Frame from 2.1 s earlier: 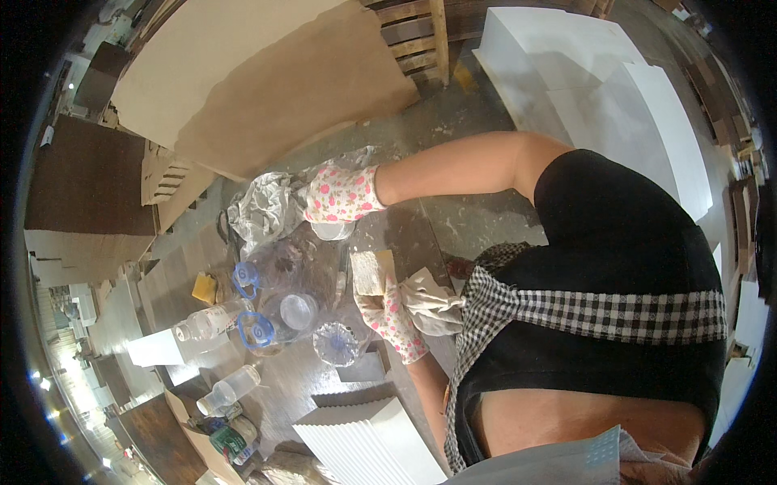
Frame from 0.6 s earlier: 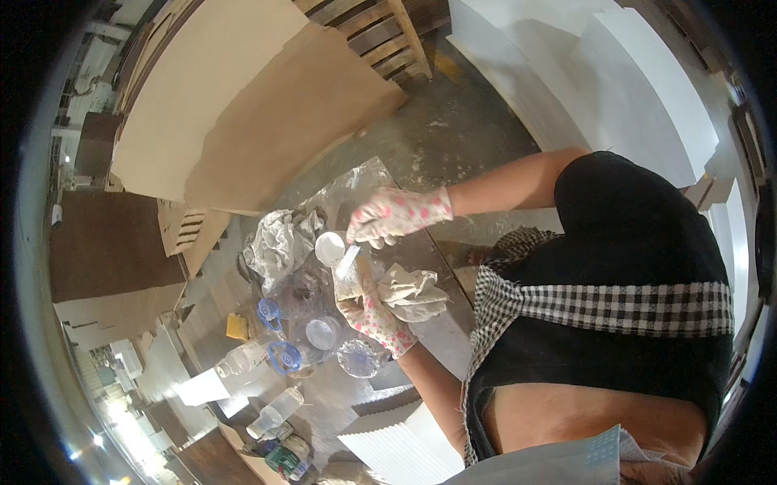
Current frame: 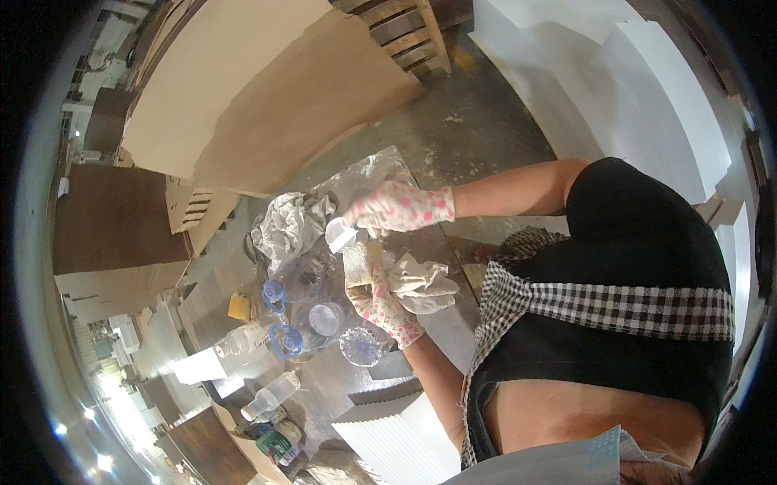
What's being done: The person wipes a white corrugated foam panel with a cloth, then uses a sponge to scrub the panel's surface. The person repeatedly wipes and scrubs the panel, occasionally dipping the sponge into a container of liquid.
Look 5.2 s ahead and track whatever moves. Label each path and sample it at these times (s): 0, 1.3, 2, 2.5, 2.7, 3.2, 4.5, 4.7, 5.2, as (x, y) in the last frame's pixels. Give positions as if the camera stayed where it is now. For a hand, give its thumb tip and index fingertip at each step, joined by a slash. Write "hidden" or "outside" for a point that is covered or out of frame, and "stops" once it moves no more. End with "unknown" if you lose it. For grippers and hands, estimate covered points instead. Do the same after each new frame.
yellow sponge: (362, 263) (364, 270) (369, 281) (376, 307) (376, 314) (380, 350) (316, 281) (345, 311) (377, 359)
crumpled off-white cloth: (422, 285) (426, 288) (431, 290) (438, 318) (445, 322) (455, 347) (386, 284) (414, 317) (454, 355)
small white spatula: (342, 240) (362, 258) (357, 228) (328, 228) (329, 228) (328, 231) (299, 206) (316, 221) (312, 244)
clear cut plastic bottle base: (361, 346) (361, 346) (361, 346) (361, 346) (361, 346) (361, 346) (335, 231) (332, 240) (332, 240)
left hand: (376, 268)/(358, 267) (386, 271)/(365, 271) (391, 280)/(367, 279) (387, 324)/(380, 307) (385, 335)/(384, 311) (403, 358)/(398, 342) (319, 299)/(329, 265) (353, 323)/(361, 297) (394, 374)/(390, 350)
right hand: (365, 224)/(349, 228) (371, 240)/(373, 248) (364, 203)/(362, 208) (339, 210)/(335, 210) (343, 199)/(343, 203) (340, 205)/(334, 179) (323, 186)/(324, 182) (338, 201)/(333, 194) (374, 331)/(347, 325)

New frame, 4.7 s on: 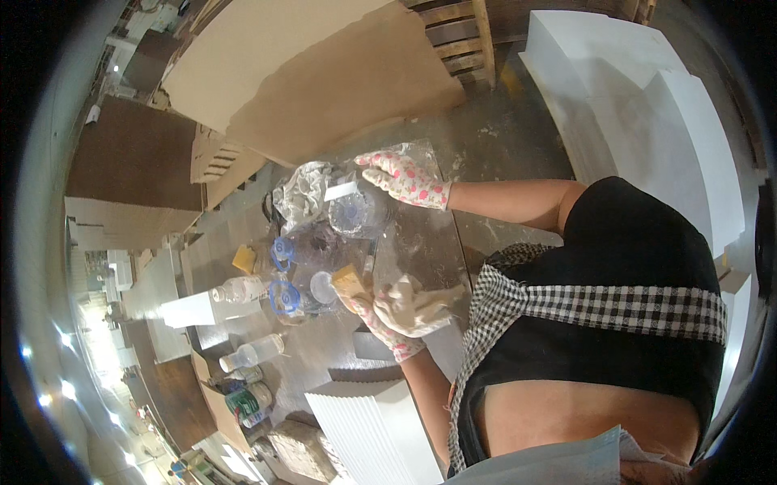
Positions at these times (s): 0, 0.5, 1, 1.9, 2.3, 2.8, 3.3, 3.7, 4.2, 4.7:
yellow sponge: (348, 285) (369, 340) (377, 402) (353, 444) (356, 479) (358, 484) (356, 479) (358, 484) (319, 417) (295, 363)
crumpled off-white cloth: (415, 306) (446, 352) (458, 416) (459, 455) stops
small white spatula: (341, 190) (331, 211) stops
left hand: (354, 298)/(367, 275) (382, 358)/(383, 334) (416, 428)/(405, 421) (425, 470)/(421, 472) (429, 469)/(424, 470) (430, 468)/(427, 468) (430, 469)/(426, 467) (428, 472)/(425, 470) (430, 471)/(430, 472) (430, 474)/(433, 473)
right hand: (368, 175)/(364, 168) (374, 309)/(349, 296) (387, 407)/(359, 393) (360, 451)/(338, 441) (363, 480)/(346, 480) (366, 483)/(347, 484) (364, 478)/(345, 478) (366, 482)/(353, 483) (330, 417)/(309, 414) (301, 371)/(284, 354)

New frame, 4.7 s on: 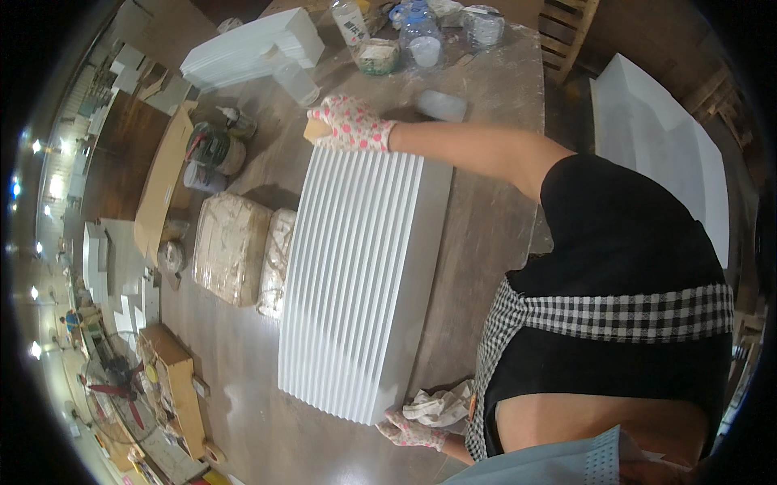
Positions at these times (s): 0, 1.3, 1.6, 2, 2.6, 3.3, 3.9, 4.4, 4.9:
yellow sponge: (317, 130) (309, 136) (280, 258) (306, 188) (331, 110) (314, 199) (297, 392) (306, 383) (303, 357)
crumpled off-white cloth: (439, 405) (443, 404) (440, 405) (437, 404) (439, 401) (442, 389) stops
right hand: (318, 142)/(312, 113) (316, 143)/(296, 128) (284, 261)/(290, 250) (313, 192)/(308, 182) (334, 125)/(333, 109) (318, 205)/(311, 194) (310, 386)/(295, 377) (318, 388)/(305, 378) (318, 364)/(309, 355)

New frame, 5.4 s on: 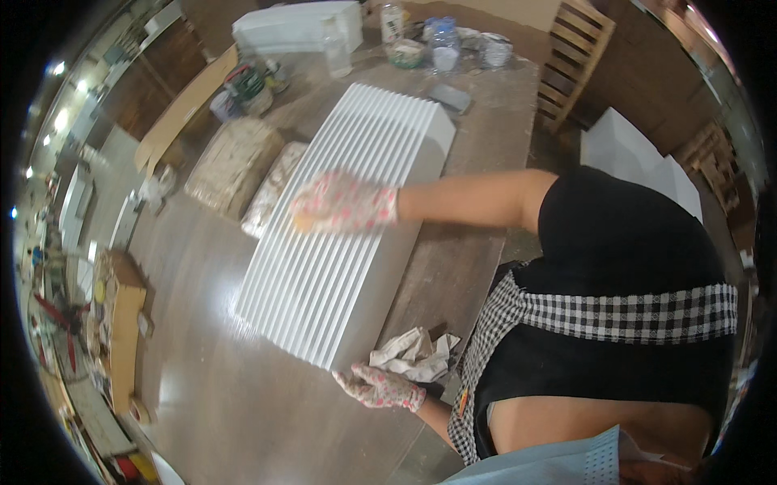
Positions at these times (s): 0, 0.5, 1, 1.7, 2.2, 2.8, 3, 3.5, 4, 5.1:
yellow sponge: (303, 222) (310, 216) (340, 165) (348, 180) (336, 204) (364, 160) (406, 75) (351, 159) (363, 137) (329, 277)
crumpled off-white cloth: (415, 354) (409, 366) (429, 325) (429, 318) (431, 310) (428, 312) (427, 313) (429, 307) (435, 297) (443, 287)
left hand: (353, 366)/(337, 370) (348, 388)/(330, 396) (369, 340)/(350, 360) (372, 337)/(350, 352) (373, 329)/(350, 342) (372, 331)/(351, 342) (373, 332)/(352, 340) (375, 328)/(355, 335) (378, 321)/(359, 326) (388, 310)/(368, 314)
right hand: (318, 231)/(302, 212) (326, 209)/(323, 202) (351, 162)/(339, 152) (360, 179)/(359, 175) (344, 196)/(337, 192) (374, 162)/(371, 159) (405, 84)/(394, 65) (366, 171)/(350, 157) (360, 161)/(347, 144) (337, 272)/(311, 260)

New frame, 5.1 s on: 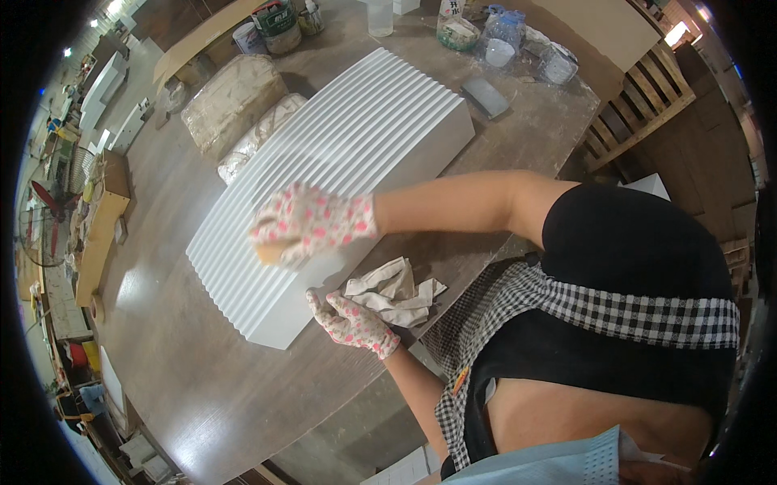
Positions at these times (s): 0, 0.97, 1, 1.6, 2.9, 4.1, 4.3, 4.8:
yellow sponge: (272, 251) (264, 220) (270, 209) (226, 314) (212, 305) (294, 215) (290, 236) (330, 183)
crumpled off-white cloth: (395, 292) (402, 289) (402, 289) (412, 301) (400, 324) (349, 342) (343, 345) (340, 344)
left hand: (330, 295)/(312, 291) (344, 285)/(325, 279) (345, 285)/(326, 279) (352, 280)/(341, 273) (342, 308)/(329, 296) (284, 334)/(282, 332) (277, 339)/(276, 338) (279, 339)/(275, 342)
right hand: (281, 249)/(261, 228) (258, 259)/(234, 238) (262, 243)/(239, 217) (242, 313)/(216, 301) (224, 305)/(206, 291) (294, 222)/(292, 206) (292, 235)/(293, 224) (337, 178)/(329, 156)

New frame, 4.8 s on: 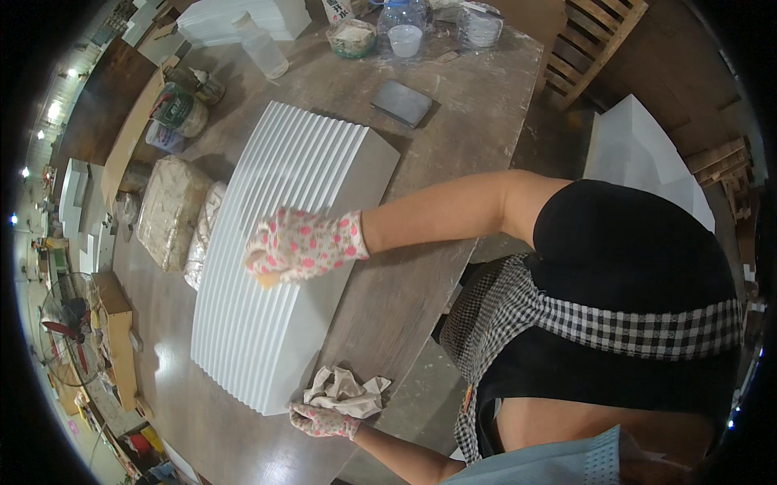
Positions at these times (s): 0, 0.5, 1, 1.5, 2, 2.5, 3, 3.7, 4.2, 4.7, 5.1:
yellow sponge: (267, 278) (263, 284) (315, 143) (314, 173) (300, 184) (254, 430) (328, 193) (315, 123) (294, 101) (263, 153) (215, 376)
crumpled off-white cloth: (346, 392) (361, 366) (357, 370) (359, 362) (367, 350) (367, 350) (364, 356) (365, 366) (362, 372) (363, 364) (369, 355)
left hand: (290, 404)/(290, 404) (298, 373)/(296, 377) (295, 375)/(294, 378) (296, 372)/(297, 371) (304, 365)/(318, 367) (310, 364)/(317, 361) (309, 366)/(321, 372) (307, 377)/(319, 380) (302, 379)/(302, 381) (305, 377)/(321, 386) (318, 356)/(328, 361)
right hand: (271, 272)/(257, 252) (266, 283)/(281, 270) (322, 149)/(314, 129) (325, 179)/(304, 159) (315, 194)/(286, 179) (261, 425)/(250, 428) (342, 184)/(306, 200) (321, 136)/(305, 114) (303, 109)/(298, 90) (270, 170)/(253, 132) (226, 372)/(205, 366)

